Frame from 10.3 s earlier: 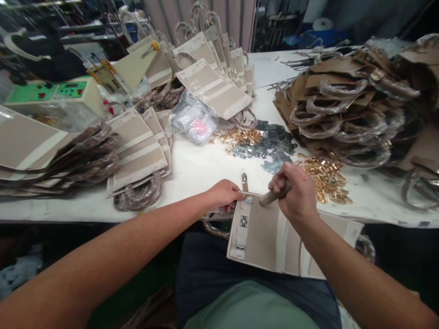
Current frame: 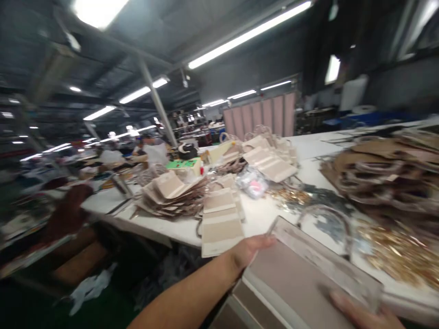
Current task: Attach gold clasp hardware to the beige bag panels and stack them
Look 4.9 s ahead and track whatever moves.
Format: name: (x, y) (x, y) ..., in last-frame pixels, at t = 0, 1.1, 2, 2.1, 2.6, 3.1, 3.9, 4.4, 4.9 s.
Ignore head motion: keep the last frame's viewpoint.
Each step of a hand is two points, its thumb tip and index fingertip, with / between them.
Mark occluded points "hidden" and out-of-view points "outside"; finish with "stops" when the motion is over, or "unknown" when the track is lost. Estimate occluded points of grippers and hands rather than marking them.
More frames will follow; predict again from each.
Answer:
beige bag panel with handles: (295, 288) (277, 275) (272, 274) (271, 273) (269, 274) (267, 274) (269, 276) stops
small silver backing plate: hidden hidden hidden hidden hidden hidden (332, 225) (312, 246) (313, 246)
left hand: (277, 241)/(289, 247) (308, 243)/(313, 239) (311, 264)/(311, 246) (311, 264)/(311, 246) (311, 266)/(311, 246) (310, 268)/(309, 246) (314, 269)/(311, 247) (313, 266)/(310, 245) (311, 262)/(310, 243)
right hand: (325, 280)/(314, 248) (339, 262)/(331, 252) (326, 259)/(318, 248) (325, 258)/(318, 247) (324, 252)/(320, 249) (336, 222)/(333, 222) (333, 226)/(333, 227) (316, 248)/(312, 251) (316, 246)/(314, 251)

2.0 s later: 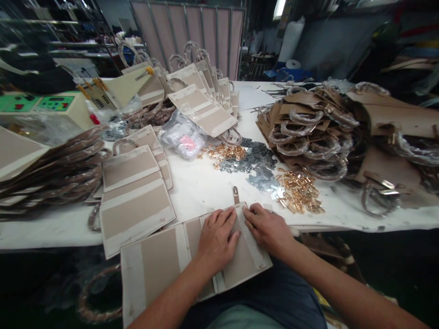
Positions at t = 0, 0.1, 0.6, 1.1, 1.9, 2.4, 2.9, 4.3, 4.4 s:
small silver backing plate: hidden hidden hidden hidden (257, 187) (238, 214) stops
left hand: (236, 232)/(237, 213) (235, 232)/(237, 213) (235, 233)/(237, 213) (234, 236)/(235, 214) (237, 236)/(237, 215) (237, 235)/(236, 214) (236, 232)/(236, 212) (235, 220)/(236, 219) (236, 220)/(236, 218)
right hand: (248, 221)/(243, 211) (248, 221)/(243, 211) (247, 217)/(244, 213) (258, 180)/(256, 180) (257, 189)/(256, 189) (241, 215)/(237, 218) (242, 214)/(240, 218) (224, 173)/(222, 171) (224, 172)/(222, 171)

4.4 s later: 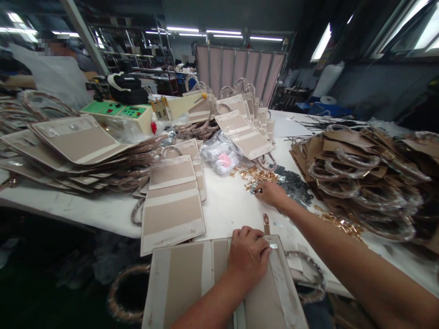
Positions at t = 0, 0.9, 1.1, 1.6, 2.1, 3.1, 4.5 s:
dark metal clasp washer: (258, 190) (258, 188) (268, 217) (284, 273) stops
left hand: (270, 252)/(271, 250) (270, 252)/(270, 252) (271, 251)/(271, 251) (274, 252)/(272, 251) (274, 251)/(272, 251) (275, 248)/(273, 248) (271, 242)/(262, 244)
right hand: (257, 195)/(254, 192) (257, 190)/(256, 191) (271, 217)/(270, 218) (287, 273)/(283, 277) (285, 270)/(282, 270) (299, 218)/(305, 238) (285, 225)/(293, 243)

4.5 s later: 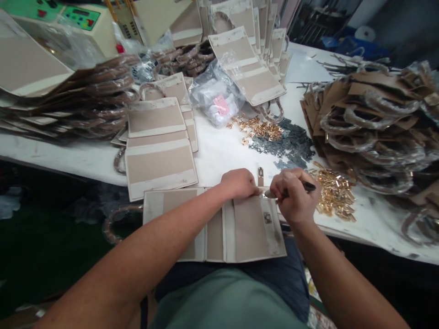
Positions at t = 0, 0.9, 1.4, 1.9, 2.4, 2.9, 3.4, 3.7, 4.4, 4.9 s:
hand tool with wrapped handle: (273, 194) (271, 192) (285, 190) (287, 189) (288, 188) (291, 216) (285, 216) (295, 222) (266, 229) (285, 224)
left hand: (261, 193)/(251, 194) (258, 191)/(253, 194) (259, 190)/(253, 193) (267, 271)/(273, 228) (259, 262)/(275, 230) stops

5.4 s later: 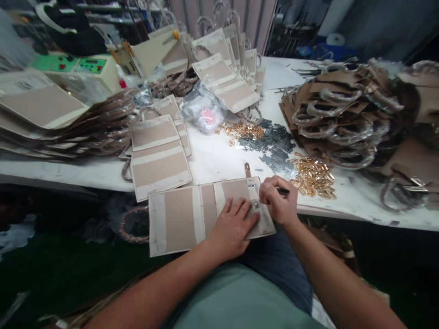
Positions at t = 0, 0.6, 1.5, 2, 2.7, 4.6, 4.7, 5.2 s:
beige bag panel with handles: (209, 215) (174, 218) hidden (279, 220) (243, 191) (245, 194) (245, 194) (241, 195)
hand tool with wrapped handle: (270, 195) (296, 199) hidden hidden hidden (290, 185) (284, 185) (260, 179)
left hand: (252, 236)/(260, 214) (134, 223)/(147, 170) unknown

